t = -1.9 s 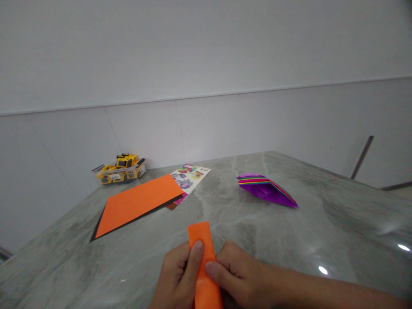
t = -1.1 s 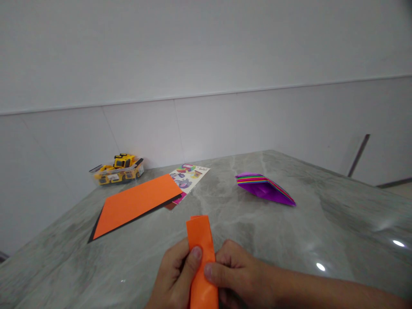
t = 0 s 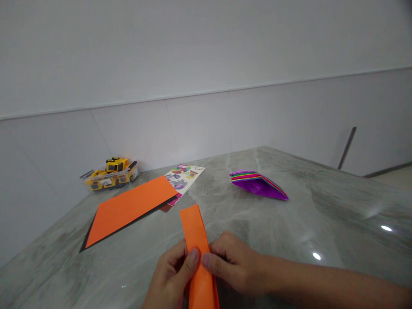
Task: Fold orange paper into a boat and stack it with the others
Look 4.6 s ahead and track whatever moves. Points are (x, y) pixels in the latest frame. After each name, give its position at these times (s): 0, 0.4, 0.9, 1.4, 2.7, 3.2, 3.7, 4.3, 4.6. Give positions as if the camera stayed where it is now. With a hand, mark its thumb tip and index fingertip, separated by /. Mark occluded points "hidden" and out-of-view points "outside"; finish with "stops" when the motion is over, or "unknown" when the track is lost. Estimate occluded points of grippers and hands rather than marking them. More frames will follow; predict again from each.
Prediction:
folded orange paper: (200, 257) (199, 258) (198, 258) (199, 256) (198, 252) (196, 251) (192, 250) (194, 245) (193, 244)
left hand: (204, 251)/(212, 254) (203, 253)/(209, 258) (200, 251)/(206, 256) (201, 249)/(200, 275) (199, 250)/(200, 273) (196, 249)/(196, 272) (192, 245)/(187, 271) (192, 243)/(189, 268) (193, 245)/(193, 270)
right hand: (199, 261)/(224, 275) (198, 256)/(222, 284) (197, 263)/(225, 291) (198, 258)/(224, 282) (199, 258)/(223, 287) (197, 261)/(222, 285) (195, 265)/(221, 292) (198, 267)/(223, 285) (197, 267)/(225, 284)

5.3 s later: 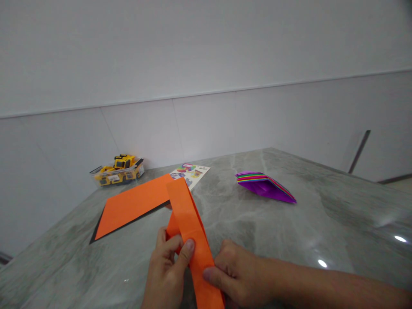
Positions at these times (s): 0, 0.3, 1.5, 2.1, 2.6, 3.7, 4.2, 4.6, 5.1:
folded orange paper: (194, 240) (192, 238) (182, 232) (188, 237) (195, 250) (207, 262) (195, 236) (196, 244) (210, 214)
left hand: (193, 238)/(197, 256) (192, 234)/(194, 256) (183, 231)/(186, 241) (188, 232)/(191, 250) (201, 236)/(196, 226) (195, 230)/(201, 262) (206, 245)/(214, 272) unknown
right hand: (206, 277)/(231, 301) (207, 281)/(231, 300) (204, 287)/(229, 295) (204, 307)/(238, 301) (203, 289)/(234, 301) (214, 234)/(225, 271) (211, 228)/(217, 256) (220, 247)/(237, 291) (228, 213)/(237, 248)

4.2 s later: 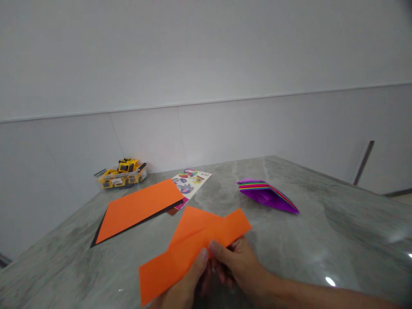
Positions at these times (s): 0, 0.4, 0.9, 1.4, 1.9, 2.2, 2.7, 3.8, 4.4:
folded orange paper: (196, 244) (197, 252) (211, 222) (208, 216) (197, 214) (193, 216) (178, 263) (200, 233) (198, 251)
right hand: (213, 236)/(218, 266) (222, 256)/(238, 304) (229, 221)/(238, 258) (235, 213)/(246, 248) (233, 216)/(242, 250) (229, 225)/(237, 256) (210, 286)/(229, 295) (230, 253)/(208, 228) (217, 279)/(192, 262)

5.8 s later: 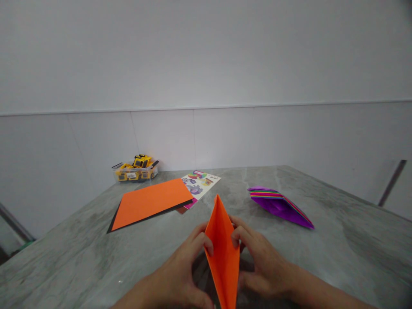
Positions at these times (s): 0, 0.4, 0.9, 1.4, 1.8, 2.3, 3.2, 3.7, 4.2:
folded orange paper: (223, 253) (219, 251) (224, 251) (223, 255) (226, 257) (227, 262) (225, 265) (223, 260) (211, 245)
left hand: outside/(218, 260) (225, 296)/(207, 259) outside/(215, 253) (219, 283)/(225, 275) (217, 274)/(220, 290) (214, 273)/(222, 281) (218, 274)/(243, 246) (219, 268)/(221, 255) (195, 238)/(191, 220)
right hand: (230, 286)/(231, 251) (229, 283)/(227, 252) (227, 296)/(234, 285) (231, 274)/(239, 275) (232, 297)/(237, 292) (231, 280)/(238, 297) (234, 271)/(226, 270) (236, 275)/(228, 269) (234, 278)/(222, 280)

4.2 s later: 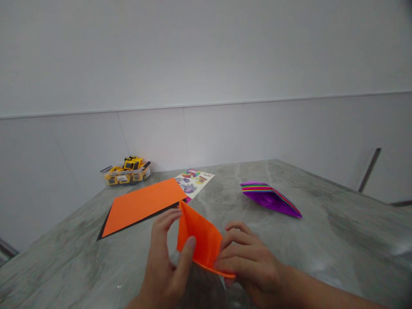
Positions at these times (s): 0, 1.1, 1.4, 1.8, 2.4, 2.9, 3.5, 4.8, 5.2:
folded orange paper: (203, 243) (216, 265) (217, 263) (216, 276) (218, 275) (213, 273) (206, 254) (201, 253) (203, 242)
left hand: (187, 237)/(182, 220) (207, 246)/(206, 231) (210, 250)/(205, 238) (211, 250)/(206, 246) (207, 257)/(221, 243) (200, 251)/(215, 241) (191, 229)/(203, 230) (188, 215)/(187, 244) (190, 223)/(188, 243)
right hand: (224, 273)/(213, 276) (221, 258)/(209, 239) (222, 248)/(207, 242) (223, 261)/(222, 277) (224, 242)/(216, 236) (221, 248)/(210, 246) (216, 262)/(201, 254) (202, 285)/(209, 308) (209, 246)/(213, 261)

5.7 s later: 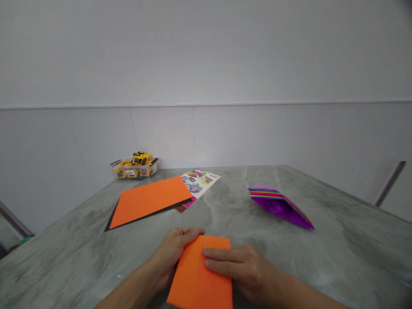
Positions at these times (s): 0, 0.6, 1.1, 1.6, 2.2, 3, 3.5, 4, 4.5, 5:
folded orange paper: (203, 273) (206, 268) (209, 264) (216, 268) (217, 270) (215, 278) (212, 266) (213, 255) (212, 252) (218, 271)
left hand: (204, 232)/(205, 234) (206, 229)/(209, 253) (196, 223)/(197, 251) (217, 257)/(221, 254) (209, 234)/(210, 261) (215, 241)/(205, 275) (212, 243)/(216, 251) (206, 232)/(209, 240) (205, 227)/(214, 233) (214, 244)/(220, 253)
right hand: (222, 277)/(204, 269) outside/(205, 297) outside outside/(214, 294) outside/(209, 307) outside/(216, 298) (240, 250)/(225, 236) (226, 240)/(222, 250) (225, 243)/(220, 251) (225, 237)/(221, 234)

